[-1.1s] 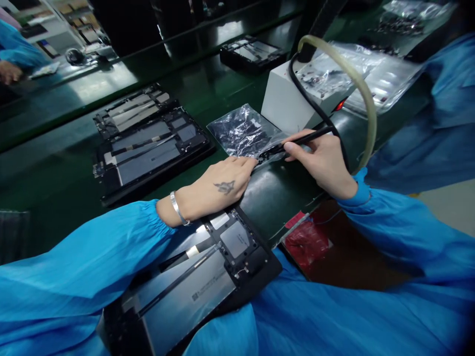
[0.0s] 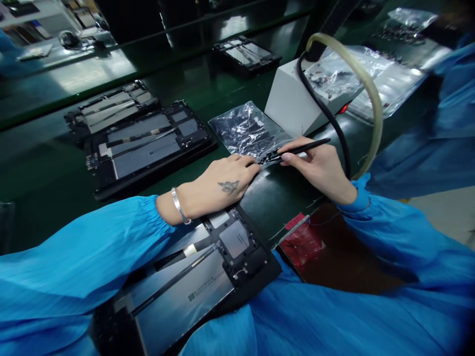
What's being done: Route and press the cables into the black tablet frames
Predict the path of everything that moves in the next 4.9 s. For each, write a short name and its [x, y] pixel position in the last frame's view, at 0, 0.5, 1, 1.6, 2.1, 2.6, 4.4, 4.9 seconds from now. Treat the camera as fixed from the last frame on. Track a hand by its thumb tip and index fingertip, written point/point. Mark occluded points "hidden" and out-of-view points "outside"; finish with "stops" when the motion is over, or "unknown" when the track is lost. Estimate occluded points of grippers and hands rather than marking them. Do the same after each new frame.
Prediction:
black tweezers: [298, 149] [298, 149] outside outside outside [190, 197] hidden hidden
black tablet frame: [186, 284] [186, 284] [186, 284] [186, 284] [186, 284] [188, 269] [173, 293] [173, 293]
small black component: hidden [263, 160] outside outside [382, 218] [156, 246] hidden hidden
left hand: [250, 178]/[257, 173] [250, 178]/[256, 173] [437, 199]/[447, 194] outside outside [138, 246]/[154, 231] [24, 246]/[61, 234] outside
right hand: [281, 155]/[277, 152] [282, 154]/[279, 152] outside outside outside [159, 225]/[172, 220] unknown

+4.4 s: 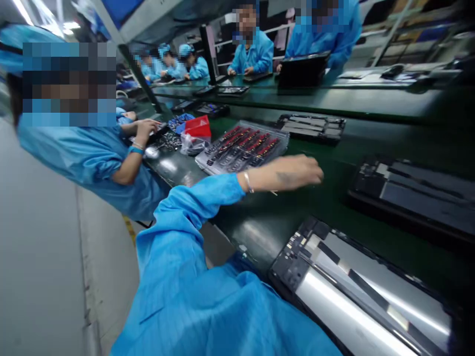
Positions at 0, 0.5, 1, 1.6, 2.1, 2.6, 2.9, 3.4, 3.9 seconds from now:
black tweezers: hidden hidden [426, 246] outside [432, 258] [425, 245] [443, 246] outside outside
thin black flex cable: hidden hidden [341, 130] [420, 220] [406, 228] [377, 234] [387, 238] [416, 220] [461, 228]
thin adhesive backing strip: hidden hidden hidden [421, 200] [417, 218] [276, 186] hidden hidden hidden
left hand: [309, 177]/[309, 183] [261, 138]/[263, 138] [325, 136]/[329, 140] [427, 252]/[410, 240] [389, 226]/[368, 229] [261, 185]/[262, 187] [347, 207]/[343, 206] [424, 234]/[389, 238] [474, 219]/[443, 212]

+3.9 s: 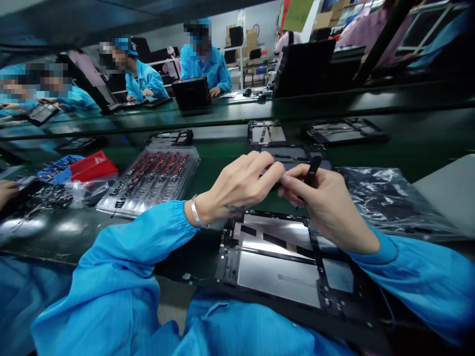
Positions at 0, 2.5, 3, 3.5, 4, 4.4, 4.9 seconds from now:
black tweezers: [311, 175] [296, 195] [302, 194] [324, 177] [302, 186] [311, 206] [329, 224]
black tablet frame: [266, 133] hidden [285, 153] stops
thin black flex cable: [281, 182] [270, 209] [269, 208] [291, 172] [270, 174] [271, 202] [292, 224]
right hand: [278, 176]/[281, 186] [272, 202]/[274, 209] [273, 199]/[277, 205] [291, 172]/[297, 182] [276, 186]/[274, 187] [283, 206]/[287, 213] [310, 226]/[311, 230]

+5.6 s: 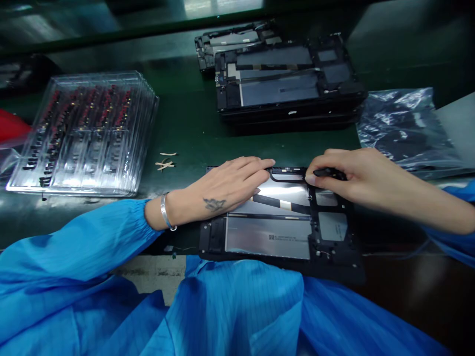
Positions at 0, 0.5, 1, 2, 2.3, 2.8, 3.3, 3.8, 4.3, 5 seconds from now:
black tweezers: [329, 174] [332, 170] [321, 175] [321, 304] [313, 303] outside hidden [458, 195] [467, 203] hidden
black tablet frame: [278, 218] [278, 218] [278, 218] [273, 214] [277, 230] [295, 219] hidden [354, 170] [372, 169] hidden
thin black flex cable: [286, 175] [288, 174] [289, 171] [288, 174] [290, 169] [297, 129] hidden hidden hidden hidden
left hand: [259, 188]/[264, 184] [255, 188]/[267, 179] [254, 186]/[275, 177] [277, 162]/[281, 166] [287, 164]/[276, 167] [295, 124]/[300, 109] unknown
right hand: [308, 176]/[304, 178] [308, 175]/[312, 181] [305, 178]/[320, 184] [358, 310]/[274, 279] [286, 296]/[278, 259] [370, 250]/[332, 247] unknown

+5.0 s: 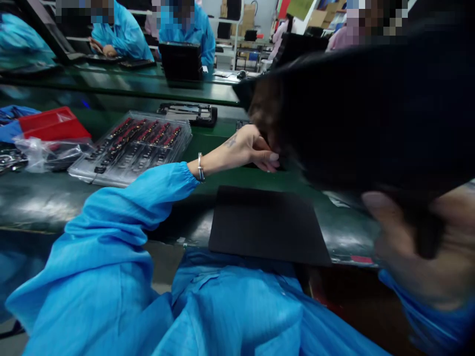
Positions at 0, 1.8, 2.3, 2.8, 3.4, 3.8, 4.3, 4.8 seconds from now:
black tweezers: [428, 232] [330, 181] [334, 158] [343, 157] [336, 159] [332, 195] [391, 191] [410, 200]
black tablet frame: [364, 124] hidden hidden [248, 109] stops
black tablet frame: [285, 137] [285, 137] [285, 137] [308, 130] [293, 139] [280, 140] stops
black tablet frame: hidden [372, 127] [372, 127] [372, 127] [372, 127] [372, 127] [353, 127] [342, 122]
right hand: [351, 198]/[365, 179] [309, 185]/[305, 174] [323, 150]/[320, 146] [334, 148]/[326, 147] [328, 150]/[323, 148] [320, 200]/[316, 201] [373, 187]/[364, 183] [391, 196]/[374, 187]

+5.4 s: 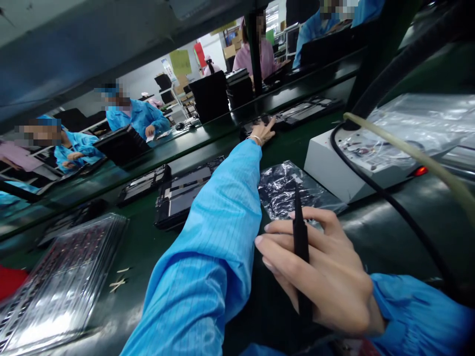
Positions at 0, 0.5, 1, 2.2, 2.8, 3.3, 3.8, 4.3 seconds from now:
black tweezers: [301, 252] [328, 216] [311, 257] [351, 218] [338, 215] [333, 216] [332, 215] hidden
black tablet frame: [256, 128] [225, 91] [209, 355] [213, 339] stops
left hand: [268, 135]/[275, 136] [227, 108]/[235, 101] unknown
right hand: [271, 253]/[255, 247] [300, 191]/[286, 175] [292, 232]/[277, 231] [325, 217]/[326, 214] [315, 215]/[315, 211] [312, 216]/[311, 211] [310, 215]/[310, 211] unknown

